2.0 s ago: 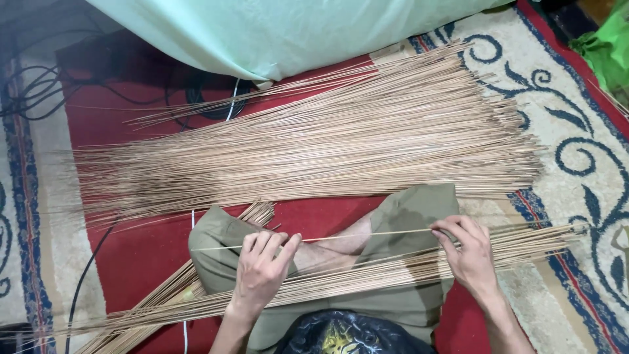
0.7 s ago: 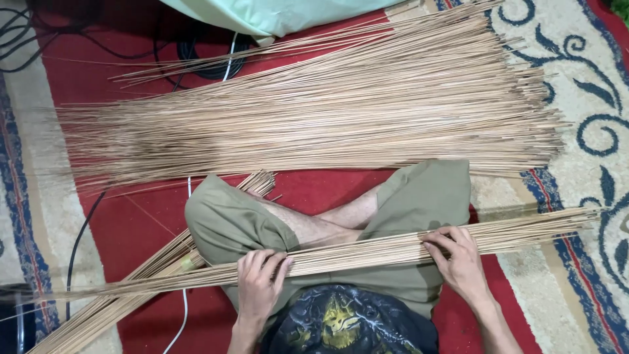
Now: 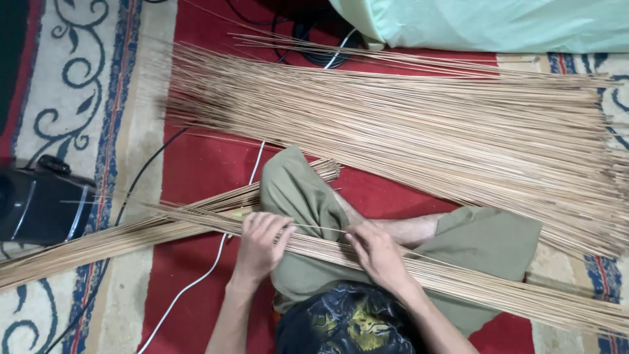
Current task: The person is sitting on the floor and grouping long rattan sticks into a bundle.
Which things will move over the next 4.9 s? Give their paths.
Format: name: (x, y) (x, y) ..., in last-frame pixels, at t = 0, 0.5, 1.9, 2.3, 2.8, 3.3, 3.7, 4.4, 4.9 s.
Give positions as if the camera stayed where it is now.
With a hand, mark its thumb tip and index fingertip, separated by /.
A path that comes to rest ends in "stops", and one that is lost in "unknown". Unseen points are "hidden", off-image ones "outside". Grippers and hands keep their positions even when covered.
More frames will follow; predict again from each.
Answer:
single thin rattan stick: (369, 237) (369, 240) (374, 250) (368, 247) (360, 240) (346, 248) (334, 254) (331, 252) (337, 244)
left hand: (295, 231)/(294, 221) (301, 226)/(303, 221) (295, 236)/(294, 245) (295, 239)/(296, 250) (285, 251)/(287, 244) (269, 254)/(276, 250) (269, 274)/(277, 274) (240, 249)/(247, 252) (257, 237)/(267, 234)
right hand: (350, 239)/(347, 233) (313, 227)/(309, 224) (309, 237)/(307, 241) (305, 241)/(303, 245) (299, 246)/(300, 252) (289, 253)/(290, 254) (286, 269)/(284, 270) (272, 241)/(273, 245) (269, 239)/(257, 227)

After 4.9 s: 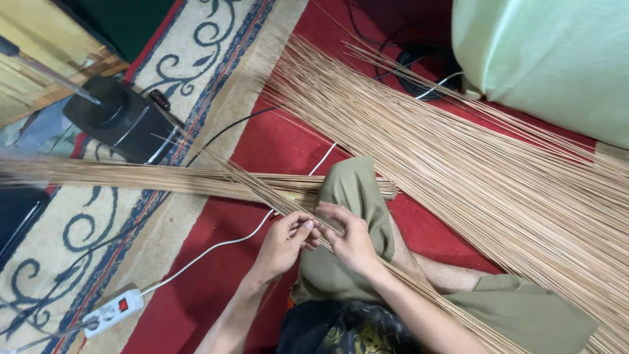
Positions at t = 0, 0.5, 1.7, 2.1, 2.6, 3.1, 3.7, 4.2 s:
slim bundle of rattan sticks: (393, 273) (393, 273) (417, 309) (410, 297) (402, 291) (393, 310) stops
left hand: (310, 222)/(317, 223) (397, 179)/(408, 178) (416, 320)/(426, 304) (415, 316)/(419, 302) (439, 342)/(432, 297) (421, 230)/(427, 218) (417, 222)/(416, 219) (434, 220)/(435, 215)
right hand: (320, 228)/(314, 213) (399, 270)/(391, 262) outside/(485, 343) outside/(478, 340) outside/(474, 328) (485, 282)/(488, 278) (487, 272)/(486, 273) (531, 301)/(531, 298)

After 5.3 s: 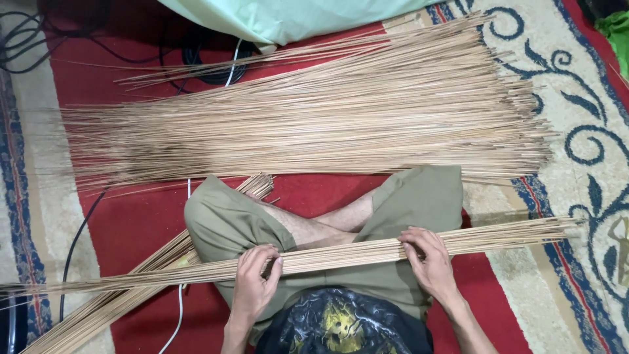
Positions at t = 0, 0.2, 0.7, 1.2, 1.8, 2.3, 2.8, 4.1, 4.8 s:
left hand: (280, 261)/(278, 254) (274, 253)/(277, 245) (298, 183)/(296, 177) (295, 188)/(295, 175) (295, 188)/(294, 174) (293, 175)/(293, 174) (293, 193)/(295, 189) (302, 226)/(299, 217) (298, 190)/(295, 171)
right hand: (404, 247)/(399, 239) (403, 236)/(398, 228) (376, 172)/(374, 168) (371, 169)/(373, 166) (368, 172)/(371, 173) (371, 168)/(373, 169) (388, 182)/(388, 180) (381, 217)/(382, 208) (372, 170)/(371, 167)

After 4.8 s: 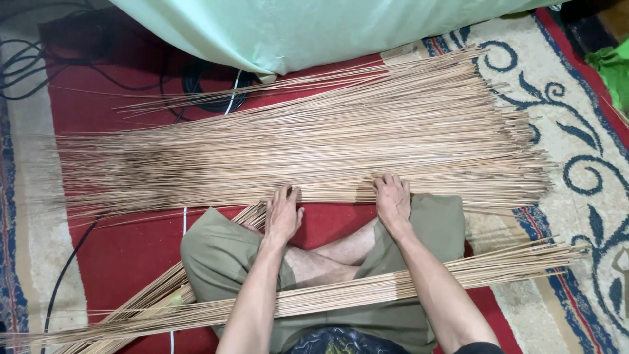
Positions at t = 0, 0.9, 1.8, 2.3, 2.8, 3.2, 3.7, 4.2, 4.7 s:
single thin rattan stick: hidden hidden hidden hidden hidden (337, 198) (340, 261) (346, 278) hidden
left hand: (301, 211)/(298, 191) (301, 232)/(301, 222) (307, 287)/(300, 277) (300, 206)/(299, 197) (303, 209)/(299, 203) (309, 205)/(307, 202) (313, 270)/(312, 262) (320, 292)/(317, 283) (301, 212)/(300, 203)
right hand: (374, 190)/(374, 188) (399, 225)/(399, 220) (396, 268)/(399, 255) (374, 206)/(375, 200) (372, 201)/(373, 199) (387, 197)/(389, 195) (417, 257)/(417, 247) (425, 281)/(414, 270) (377, 208)/(374, 201)

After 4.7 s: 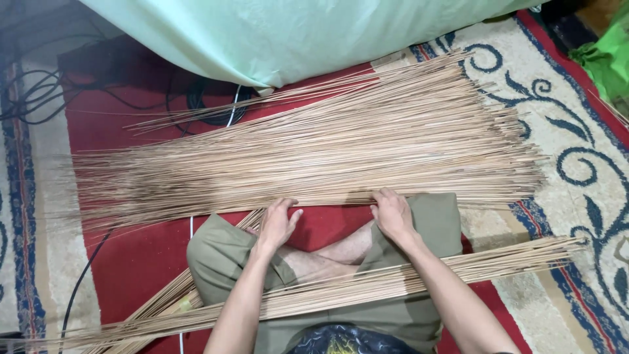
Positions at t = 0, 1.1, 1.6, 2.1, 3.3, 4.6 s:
single thin rattan stick: hidden (327, 207) (338, 272) hidden hidden hidden
left hand: (299, 213)/(298, 205) (300, 213)/(301, 209) (305, 284)/(302, 277) (306, 278)/(298, 269) (298, 211)/(294, 195) (293, 290)/(292, 283)
right hand: (373, 207)/(370, 201) (385, 205)/(386, 201) (401, 269)/(401, 261) (393, 261)/(395, 251) (370, 187)/(372, 189) (402, 275)/(398, 264)

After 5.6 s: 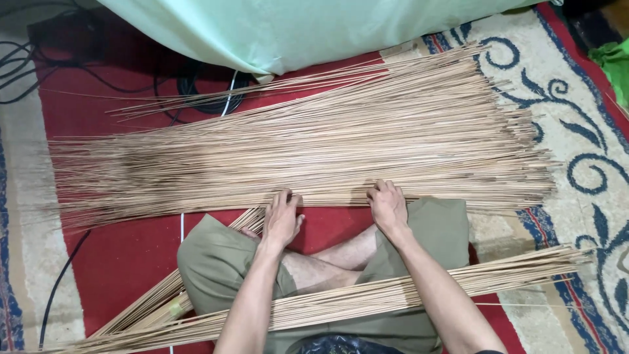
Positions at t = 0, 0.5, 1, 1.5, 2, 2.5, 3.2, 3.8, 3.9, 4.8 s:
slim bundle of rattan sticks: (334, 303) (334, 303) (334, 303) (341, 306) (336, 304) (336, 304) (336, 304) (341, 294) stops
single thin rattan stick: hidden hidden (336, 270) (342, 297) hidden hidden hidden hidden hidden hidden
single thin rattan stick: hidden hidden hidden hidden hidden hidden (327, 235) (342, 287) hidden hidden
left hand: (301, 218)/(300, 201) (301, 207)/(300, 203) (304, 280)/(304, 270) (314, 308)/(310, 300) (306, 217)/(302, 212) (303, 215)/(301, 200) (300, 243)/(299, 237) (298, 300)/(295, 294) (298, 299)/(295, 293) (310, 212)/(309, 202)
right hand: (367, 199)/(369, 197) (378, 197)/(377, 196) (409, 268)/(405, 261) (403, 289)/(400, 282) (372, 210)/(370, 206) (372, 202)/(372, 202) (400, 229)/(398, 223) (397, 286)/(398, 277) (397, 285)/(398, 276) (371, 203)/(370, 199)

